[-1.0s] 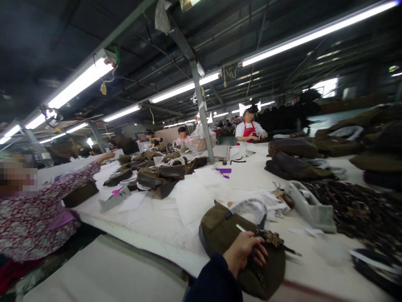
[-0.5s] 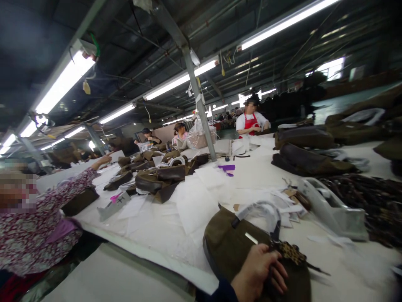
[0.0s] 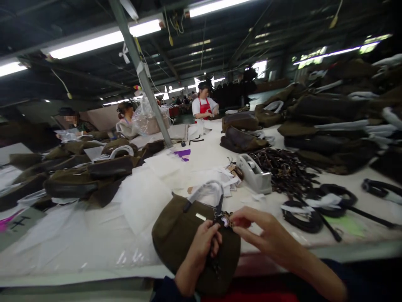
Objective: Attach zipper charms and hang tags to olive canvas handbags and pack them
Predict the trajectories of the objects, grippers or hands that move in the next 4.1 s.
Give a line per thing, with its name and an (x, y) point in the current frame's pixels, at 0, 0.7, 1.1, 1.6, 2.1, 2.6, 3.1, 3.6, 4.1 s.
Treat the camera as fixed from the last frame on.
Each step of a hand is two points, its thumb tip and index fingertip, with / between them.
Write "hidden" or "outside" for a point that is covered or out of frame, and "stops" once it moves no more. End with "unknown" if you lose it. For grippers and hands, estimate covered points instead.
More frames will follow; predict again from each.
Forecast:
leopard-print charm with dark tassel: (222, 222) (213, 223) (211, 224) (213, 229) (214, 231) (216, 231) (210, 239) (209, 241) (216, 238)
left hand: (220, 223)/(218, 228) (214, 211)/(212, 224) (212, 219)/(208, 227) (215, 225)/(208, 227) (218, 226)/(210, 229) (220, 230)/(211, 228) (217, 227)/(218, 231) (219, 232)/(220, 236) (216, 232)/(215, 233)
right hand: (237, 228)/(232, 220) (220, 226)/(220, 230) (215, 236)/(215, 236) (221, 234)/(220, 234) (221, 229)/(218, 232) (226, 208)/(229, 212) (212, 241)/(211, 241) (212, 246)/(213, 252) (196, 196)/(194, 196)

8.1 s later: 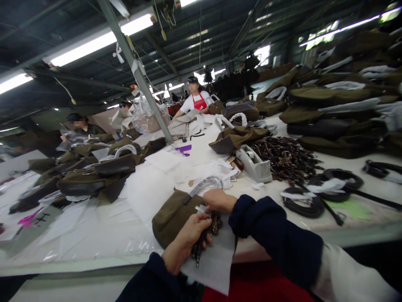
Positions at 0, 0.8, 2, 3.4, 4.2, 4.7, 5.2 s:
white wrapping sheet: hidden (199, 245) (197, 246) (189, 235) (185, 229) (185, 228) (188, 225)
left hand: (216, 220)/(213, 223) (213, 218)/(208, 218) (210, 223)/(211, 218) (206, 224)/(211, 229) (209, 231)/(214, 218) (208, 226)/(210, 212) (207, 223)/(209, 221)

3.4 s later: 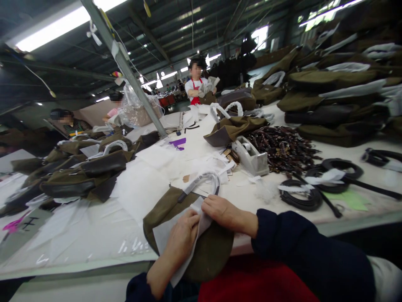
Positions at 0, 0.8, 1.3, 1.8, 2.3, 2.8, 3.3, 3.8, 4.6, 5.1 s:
white wrapping sheet: (182, 235) (178, 229) (179, 226) (182, 224) (180, 224) (178, 227) (178, 228) stops
left hand: (200, 223)/(206, 228) (203, 230)/(208, 216) (203, 224)/(204, 209) (202, 221)/(204, 219) (201, 221)/(206, 219) (204, 224)/(208, 220) (201, 216)/(205, 215) (203, 216)/(207, 218) (206, 223)/(210, 219) (201, 225)/(206, 218)

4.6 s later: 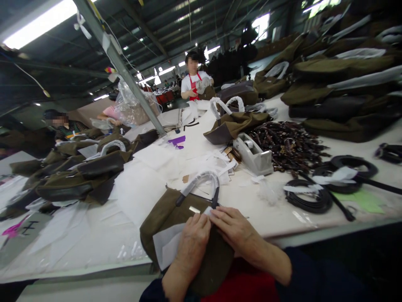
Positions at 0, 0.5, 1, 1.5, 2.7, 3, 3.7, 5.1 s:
white wrapping sheet: (179, 237) (179, 236) (189, 229) (189, 225) (178, 240) (178, 239) (173, 233) (181, 241)
left hand: (207, 228)/(212, 224) (202, 230)/(207, 222) (195, 229)/(206, 222) (196, 226)/(206, 220) (200, 229)/(207, 223) (200, 231)/(206, 225) (198, 225)/(203, 224) (168, 243)/(171, 244)
right hand: (219, 227)/(210, 218) (215, 227)/(206, 220) (268, 145)/(266, 148) (259, 149)/(263, 153) (204, 211)/(209, 215) (208, 218)/(210, 220) (209, 218)/(203, 210) (190, 231)/(191, 224)

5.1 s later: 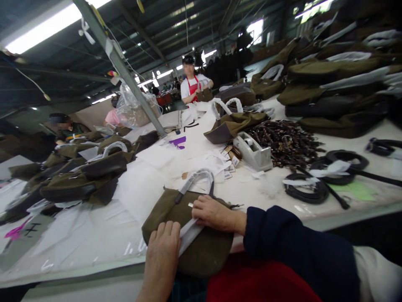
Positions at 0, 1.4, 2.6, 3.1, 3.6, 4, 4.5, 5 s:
white wrapping sheet: (187, 233) (189, 244) hidden hidden hidden (191, 245) (190, 246) (189, 242)
left hand: (175, 235)/(178, 236) (177, 268)/(183, 271) unknown
right hand: (195, 223)/(196, 218) (196, 226)/(198, 228) (265, 147)/(266, 151) (269, 147)/(273, 152) (254, 167)/(258, 171) (189, 250)/(197, 249) (191, 254)/(200, 237) (199, 247)/(191, 241)

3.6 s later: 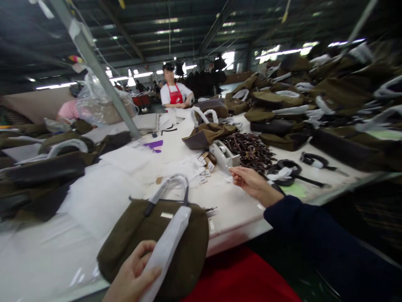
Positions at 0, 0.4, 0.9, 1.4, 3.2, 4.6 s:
olive canvas handbag: hidden (154, 248) (154, 248) (154, 248) hidden (203, 229)
white wrapping sheet: hidden (164, 255) (162, 257) (161, 253) hidden (219, 232)
right hand: (226, 171)/(229, 174) (162, 261)/(171, 259) (163, 266)/(174, 245) (172, 256)/(163, 252) (198, 161)/(198, 158) (161, 165)/(162, 172)

